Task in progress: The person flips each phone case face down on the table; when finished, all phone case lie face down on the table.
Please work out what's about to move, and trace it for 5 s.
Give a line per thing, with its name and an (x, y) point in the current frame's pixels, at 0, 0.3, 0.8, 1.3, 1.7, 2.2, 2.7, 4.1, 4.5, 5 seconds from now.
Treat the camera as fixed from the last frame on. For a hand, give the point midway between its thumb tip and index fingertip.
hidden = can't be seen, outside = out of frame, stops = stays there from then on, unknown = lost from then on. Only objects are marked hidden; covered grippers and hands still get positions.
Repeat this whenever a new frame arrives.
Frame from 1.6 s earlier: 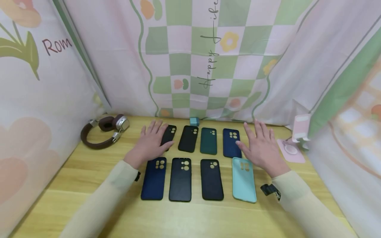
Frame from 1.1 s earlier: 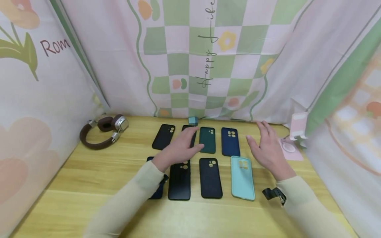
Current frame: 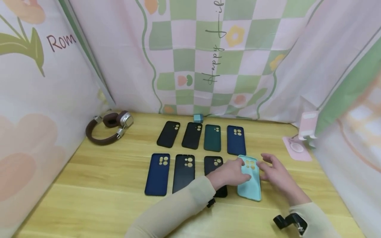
light turquoise phone case: (249, 178) (249, 177) (250, 173) (243, 171) (247, 171) (248, 174) (247, 176) stops
left hand: (256, 170) (256, 171) (259, 168) (253, 163) (252, 164) (250, 165) (250, 165) (219, 162) (218, 165) (220, 166)
right hand: (267, 157) (270, 158) (267, 159) (255, 159) (256, 159) (260, 162) (263, 163) (228, 163) (227, 163) (230, 160)

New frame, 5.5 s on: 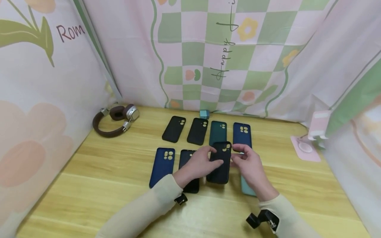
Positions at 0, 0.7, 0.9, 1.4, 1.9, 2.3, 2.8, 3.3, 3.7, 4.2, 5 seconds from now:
black phone case: (219, 163) (217, 165) (217, 160) (219, 154) (218, 158) (218, 164) (219, 170) stops
glossy black phone case: (189, 171) (189, 171) (189, 171) (189, 171) (189, 171) (189, 171) (189, 171) (189, 171) (189, 171) (188, 171) (191, 159)
left hand: (228, 155) (229, 160) (228, 156) (224, 149) (222, 155) (222, 161) (224, 166) (205, 154) (190, 160) (192, 164) (193, 153)
right hand: (240, 152) (232, 156) (231, 156) (233, 154) (236, 157) (234, 162) (236, 163) (237, 159) (215, 163) (202, 164) (205, 151)

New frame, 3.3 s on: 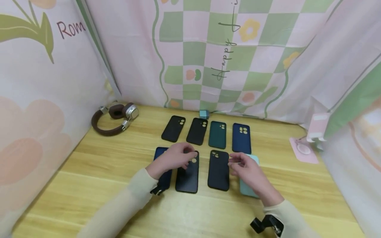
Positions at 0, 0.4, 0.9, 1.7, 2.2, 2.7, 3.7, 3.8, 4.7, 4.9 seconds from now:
glossy black phone case: (188, 172) (188, 172) (188, 170) (191, 159) (194, 155) (195, 155) (197, 154) (197, 154) (192, 162) (193, 165)
left hand: (205, 154) (190, 159) (192, 164) (193, 153) (199, 156) (205, 162) (196, 153) (196, 153) (194, 157) (196, 159)
right hand: (237, 159) (215, 163) (201, 164) (205, 151) (209, 138) (208, 136) (215, 136) (215, 136) (212, 150) (212, 151)

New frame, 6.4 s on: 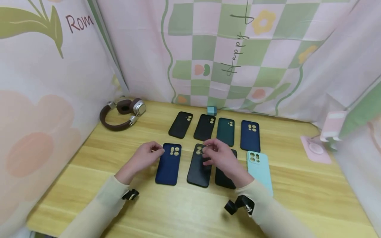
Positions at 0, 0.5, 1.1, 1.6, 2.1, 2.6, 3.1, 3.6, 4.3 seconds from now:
navy blue phone case: (169, 164) (169, 164) (169, 164) (176, 166) (176, 166) (170, 164) (169, 159) (179, 166) (177, 178)
left hand: (171, 150) (168, 155) (171, 157) (175, 159) (177, 159) (172, 158) (173, 156) (174, 153) (169, 175)
right hand: (211, 147) (189, 146) (183, 145) (184, 139) (186, 145) (187, 144) (187, 141) (190, 141) (184, 160)

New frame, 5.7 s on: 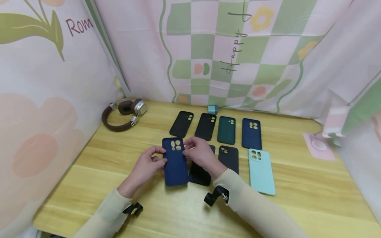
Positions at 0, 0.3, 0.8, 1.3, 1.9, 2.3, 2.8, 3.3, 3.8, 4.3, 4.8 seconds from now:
navy blue phone case: (175, 162) (175, 158) (180, 155) (181, 151) (180, 148) (174, 152) (173, 156) stops
left hand: (174, 156) (175, 151) (187, 149) (185, 149) (181, 152) (176, 151) (176, 152) (175, 142) (179, 127) (181, 126) (183, 126)
right hand: (191, 148) (194, 144) (187, 140) (191, 138) (197, 132) (193, 143) (189, 150) (191, 142) (196, 119) (195, 112) (195, 112)

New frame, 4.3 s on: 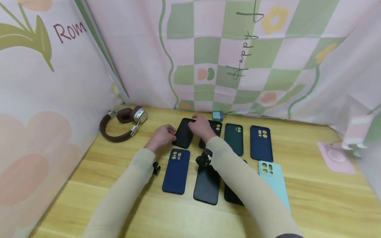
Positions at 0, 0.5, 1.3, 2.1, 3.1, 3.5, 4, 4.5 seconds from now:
black phone case: (184, 133) (185, 135) (187, 128) (191, 129) (193, 128) (192, 128) (187, 131) (183, 128)
left hand: (184, 134) (186, 135) (186, 128) (194, 131) (197, 128) (194, 129) (188, 130) (185, 129)
right hand: (199, 119) (199, 119) (201, 117) (202, 111) (202, 108) (205, 108) (206, 115) (201, 119)

